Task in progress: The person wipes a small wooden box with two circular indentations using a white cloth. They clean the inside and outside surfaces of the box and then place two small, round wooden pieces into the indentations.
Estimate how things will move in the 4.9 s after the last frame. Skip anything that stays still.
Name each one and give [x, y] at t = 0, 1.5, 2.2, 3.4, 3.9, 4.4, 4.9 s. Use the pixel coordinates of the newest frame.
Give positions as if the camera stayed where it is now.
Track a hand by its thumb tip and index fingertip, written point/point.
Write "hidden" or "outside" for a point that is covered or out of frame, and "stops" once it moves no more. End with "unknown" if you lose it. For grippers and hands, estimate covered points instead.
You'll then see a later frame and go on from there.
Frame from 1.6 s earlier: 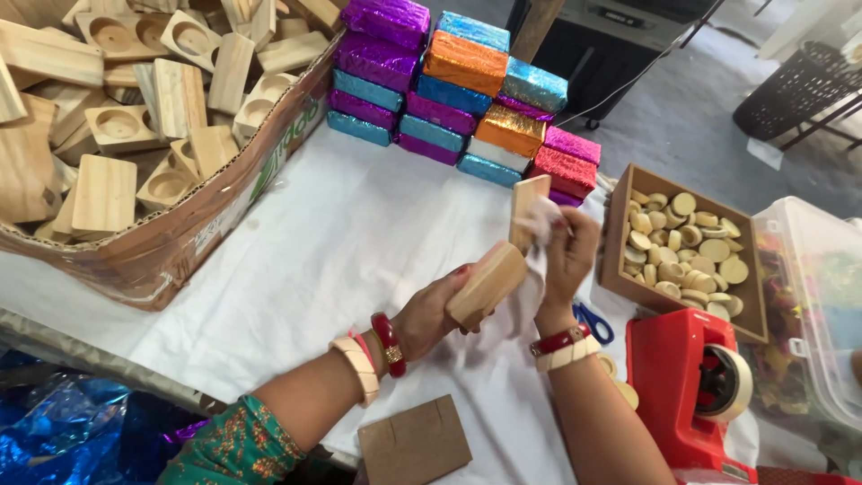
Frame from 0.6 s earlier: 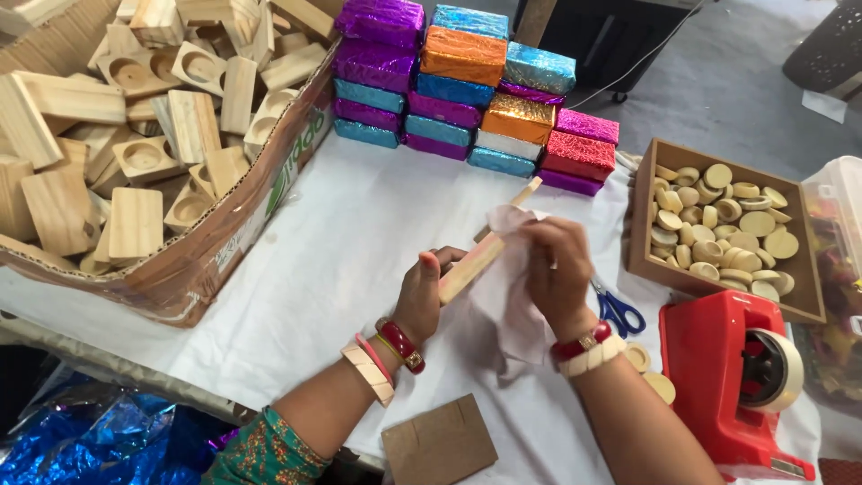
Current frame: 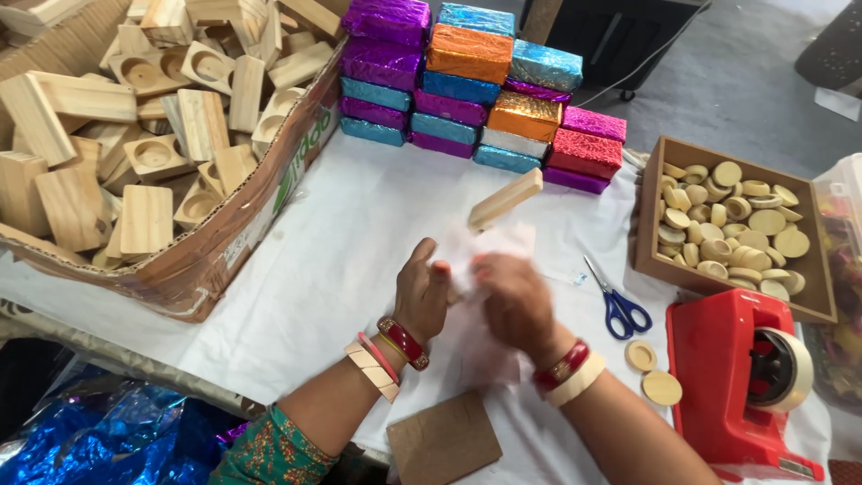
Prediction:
small wooden box with swivel lid: [474, 242] [488, 254] stops
white wiping cloth: [485, 299] [484, 315] stops
left hand: [440, 264]/[463, 264] [465, 288]/[478, 264] [459, 287]/[475, 261] [472, 274]/[475, 270] stops
right hand: [490, 276]/[480, 269] [493, 271]/[485, 233] [495, 271]/[487, 235] [493, 254]/[491, 240] stops

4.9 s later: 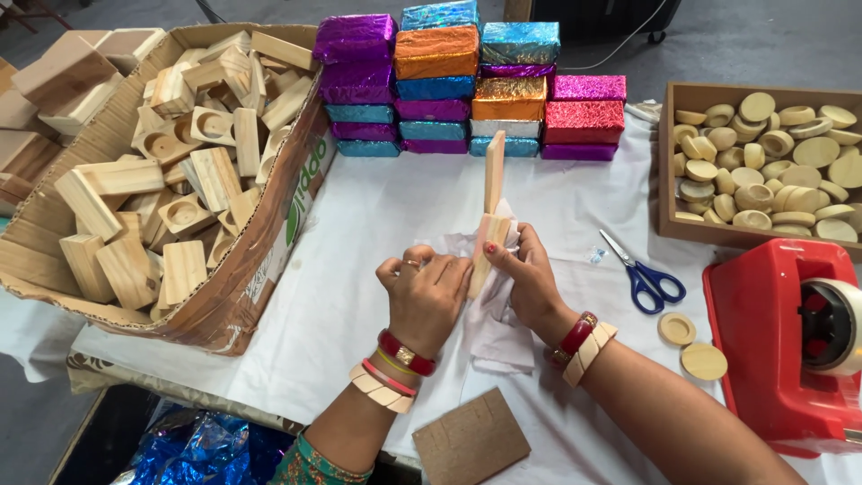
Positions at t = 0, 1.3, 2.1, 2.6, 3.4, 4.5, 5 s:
white wiping cloth: [496, 313] [463, 292] [467, 297] [465, 299] stops
left hand: [469, 268]/[466, 265] [456, 268]/[445, 268] [447, 265]/[450, 263] [452, 266]/[450, 266] [448, 257]/[445, 260] stops
right hand: [493, 243]/[497, 233] [484, 263]/[490, 222] [479, 272]/[494, 231] [484, 273]/[498, 234] [482, 276]/[501, 239] [479, 277]/[488, 245] [474, 276]/[480, 245]

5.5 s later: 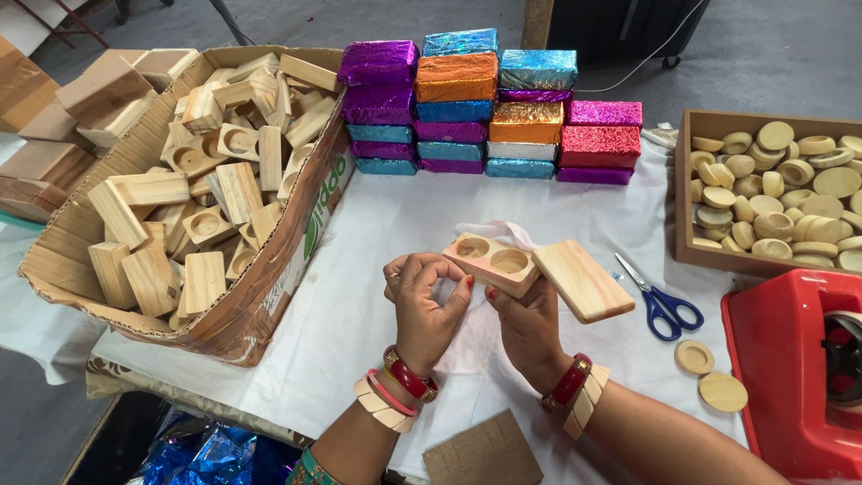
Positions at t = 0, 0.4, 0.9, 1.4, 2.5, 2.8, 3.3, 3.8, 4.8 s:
white wiping cloth: [477, 317] [475, 316] [469, 312] [461, 315] [455, 315] [476, 320] stops
left hand: [471, 282]/[462, 284] [463, 281]/[457, 282] [433, 265]/[445, 267] [396, 251]/[387, 251] [409, 264]/[417, 243] [470, 292]/[470, 274] [468, 293]/[456, 281] [469, 286]/[455, 281] [470, 285]/[448, 282]
right hand: [494, 291]/[503, 259] [497, 286]/[511, 250] [501, 286]/[520, 247] [498, 288]/[518, 245] [496, 293]/[514, 243] [505, 289]/[513, 244] [500, 289]/[505, 244] [492, 292]/[500, 248] [493, 291]/[500, 249]

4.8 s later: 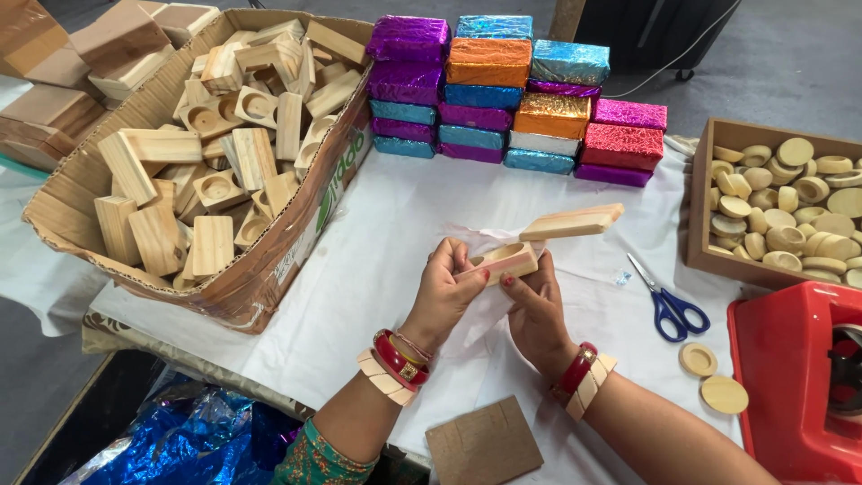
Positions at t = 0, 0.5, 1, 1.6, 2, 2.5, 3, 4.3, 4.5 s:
left hand: [485, 272]/[463, 267] [483, 271]/[463, 266] [487, 271]/[473, 255] [481, 265]/[477, 260] [481, 265]/[472, 268] [480, 263]/[473, 263] [478, 263]/[475, 258] [458, 260]/[454, 256] [440, 249]/[438, 249]
right hand: [509, 279]/[517, 240] [509, 280]/[518, 239] [519, 272]/[530, 234] [500, 279]/[509, 250] [501, 283]/[504, 260] [501, 283]/[502, 261] [499, 281]/[497, 263] [501, 286]/[504, 262] [514, 279]/[530, 247]

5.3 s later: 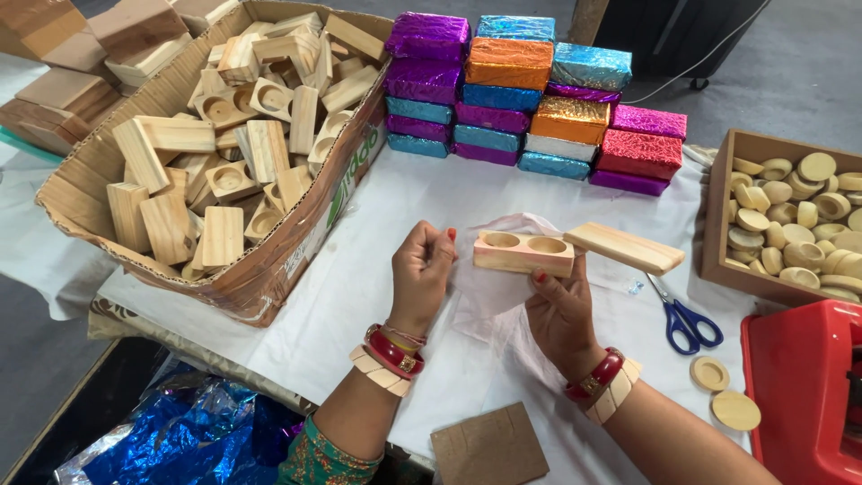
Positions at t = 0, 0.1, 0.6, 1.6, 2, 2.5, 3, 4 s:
small wooden box with swivel lid: [524, 253] [522, 253] [528, 256] [483, 278] [481, 279] [487, 264] [474, 275] [458, 261]
white wiping cloth: [496, 292] [493, 292] [537, 274] [502, 296] [504, 309] [499, 323] [488, 298] [464, 338]
left hand: [449, 237]/[442, 252] [449, 240]/[444, 233] [496, 278]/[511, 241] [470, 247]/[494, 226] [467, 245]/[504, 239] [481, 282]/[486, 250] [468, 247]/[481, 243] [437, 275]/[445, 231]
right hand: [538, 273]/[554, 232] [537, 275]/[553, 234] [509, 283]/[543, 236] [508, 291]/[500, 273] [513, 289]/[502, 291] [491, 300]/[491, 284] [490, 291]/[491, 284] [476, 324]/[473, 295]

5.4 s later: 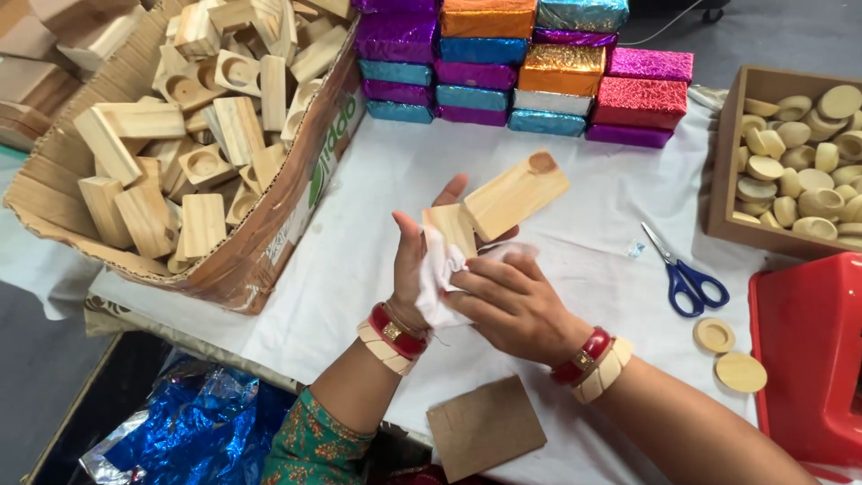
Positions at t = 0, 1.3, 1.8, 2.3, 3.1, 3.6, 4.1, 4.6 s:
small wooden box with swivel lid: [454, 232] [474, 268] [504, 230] [491, 221] [526, 232] stops
white wiping cloth: [442, 278] [503, 174] [544, 265] [523, 274] [532, 287] [501, 251] [519, 271] [538, 292]
small round wooden pieces: hidden hidden hidden hidden hidden hidden [790, 136] [523, 198]
left hand: [392, 213]/[468, 179] [434, 230]/[480, 206] [495, 265]/[512, 234] [447, 236]/[468, 218] [568, 257]/[569, 239] [724, 157]/[751, 160] [770, 140]/[788, 121] [520, 200]/[512, 197]
right hand: [465, 306]/[454, 296] [519, 237]/[522, 195] [565, 207]/[565, 205] [529, 252]/[519, 224] [546, 266]/[551, 258] [553, 257]/[554, 241] [544, 260]/[547, 251] [564, 269]/[564, 260]

